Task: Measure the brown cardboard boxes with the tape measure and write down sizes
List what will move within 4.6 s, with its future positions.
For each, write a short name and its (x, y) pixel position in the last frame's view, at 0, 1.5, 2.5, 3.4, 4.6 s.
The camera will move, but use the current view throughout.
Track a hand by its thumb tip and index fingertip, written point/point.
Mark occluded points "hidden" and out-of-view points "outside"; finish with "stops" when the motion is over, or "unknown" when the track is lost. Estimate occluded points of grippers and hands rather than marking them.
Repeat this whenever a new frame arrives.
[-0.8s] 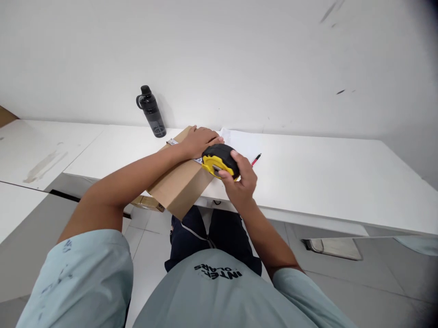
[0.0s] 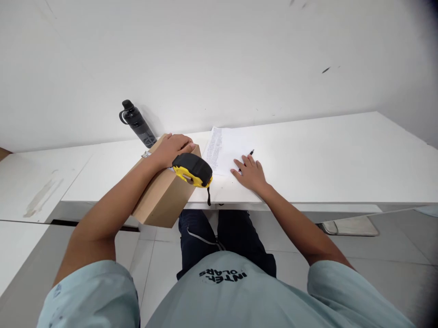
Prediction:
yellow and black tape measure: (193, 169) (185, 164) (190, 164) (193, 164) (189, 160)
red and black pen: (246, 159) (247, 177) (245, 174) stops
left hand: (194, 144)/(191, 151) (187, 139)/(184, 149) stops
right hand: (232, 169)/(235, 160) (231, 167)/(228, 176) (229, 173)/(236, 182) (230, 172)/(239, 181) (231, 172)/(240, 179)

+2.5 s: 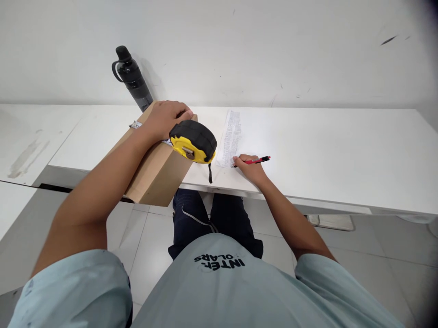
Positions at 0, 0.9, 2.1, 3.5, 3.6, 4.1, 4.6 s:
right hand: (233, 158)/(239, 168) (234, 157)/(242, 167) (235, 157)/(244, 166) (238, 154)/(247, 164) (238, 154)/(247, 164) (237, 151)/(247, 162) (246, 151)/(248, 144)

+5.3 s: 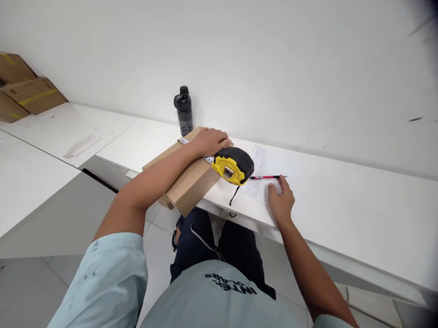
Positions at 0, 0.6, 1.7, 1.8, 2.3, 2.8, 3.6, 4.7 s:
brown cardboard box with yellow tape: (186, 173) (188, 173) (185, 171) (184, 173) (181, 162) (175, 158) stops
yellow and black tape measure: (233, 166) (237, 167) (223, 163) (218, 168) (235, 155) (216, 138) (192, 133) (243, 145)
red and black pen: (269, 177) (274, 184) stops
left hand: (230, 140)/(225, 146) (231, 141)/(226, 147) (225, 130)/(223, 130) (210, 136)/(207, 122) (158, 176)/(163, 156) (136, 132)/(140, 135) (143, 133)/(147, 140) (144, 134)/(149, 142)
right hand: (271, 184)/(280, 176) (258, 186)/(268, 170) (215, 169)/(234, 150) (211, 171)/(225, 154) (225, 158)/(250, 137) (205, 144)/(221, 123) (185, 136)/(188, 116) (239, 149)/(246, 132)

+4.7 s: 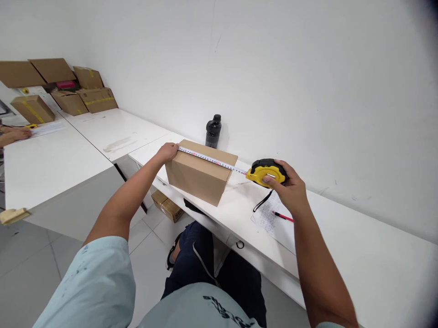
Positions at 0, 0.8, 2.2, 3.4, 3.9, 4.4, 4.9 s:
brown cardboard box with yellow tape: (200, 171) (200, 171) (200, 170) (198, 167) (195, 166) stops
yellow and black tape measure: (267, 173) (251, 167) (245, 180) (242, 177) (233, 175) stops
red and black pen: (288, 219) (288, 219) (288, 219) (294, 218) (291, 207) (316, 215) (286, 210)
white paper sheet with handwriting: (282, 223) (282, 223) (282, 223) (282, 223) (288, 215) (279, 258) (267, 254)
left hand: (177, 144)/(179, 152) (178, 143)/(180, 151) (178, 143)/(180, 152) (179, 143)/(178, 145) (180, 141)/(168, 137) unknown
right hand: (264, 177)/(272, 162) (246, 172)/(258, 151) (246, 188)/(240, 179) (307, 224)/(300, 220) (292, 205)/(294, 200) (296, 204)/(290, 204) (270, 198)/(272, 208)

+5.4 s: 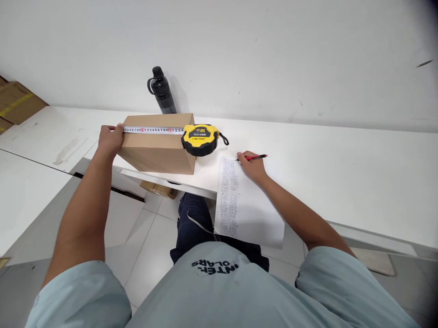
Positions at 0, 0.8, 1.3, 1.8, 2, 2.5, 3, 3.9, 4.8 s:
yellow and black tape measure: (201, 139) (202, 139) (202, 139) (203, 139) (203, 139) (203, 141) (203, 141) (203, 140) (210, 140)
red and black pen: (252, 158) (253, 157) (254, 157) (255, 157) (255, 158) (254, 157) (255, 157) (256, 156) (244, 152)
right hand: (236, 152)/(242, 163) (238, 152)/(244, 162) (239, 152)/(245, 162) (240, 153)/(248, 162) (240, 153)/(247, 163) (242, 153)/(246, 163) (242, 152)/(248, 162) (243, 151)/(251, 162) (244, 144)/(242, 133)

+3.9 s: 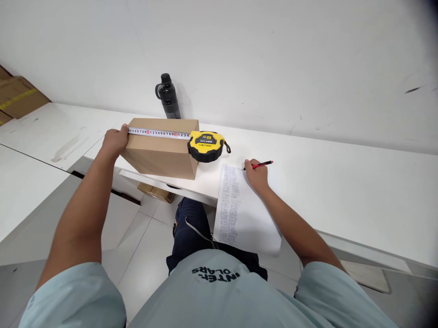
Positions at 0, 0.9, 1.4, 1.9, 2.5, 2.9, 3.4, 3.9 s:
brown cardboard box with yellow tape: (162, 148) (165, 152) (169, 153) (170, 142) stops
yellow and black tape measure: (206, 146) (213, 146) (208, 196) (206, 210) (212, 218) stops
red and black pen: (258, 165) (246, 159) stops
white paper sheet with handwriting: (246, 210) (246, 210) (246, 210) (246, 210) (246, 210) (246, 210) (269, 199) (271, 189)
left hand: (126, 126)/(126, 138) (127, 128)/(131, 140) (131, 131)/(127, 139) (212, 220)/(208, 214) (203, 232)/(208, 231) (200, 233)/(202, 230) (192, 240)/(194, 235) (184, 242)/(190, 238)
right hand: (245, 159)/(252, 170) (246, 152)/(244, 141) (204, 176)/(193, 168) (209, 225)/(202, 219) (202, 240)/(200, 235) (247, 224)/(246, 211) (264, 192)/(265, 180) (273, 181)/(281, 171)

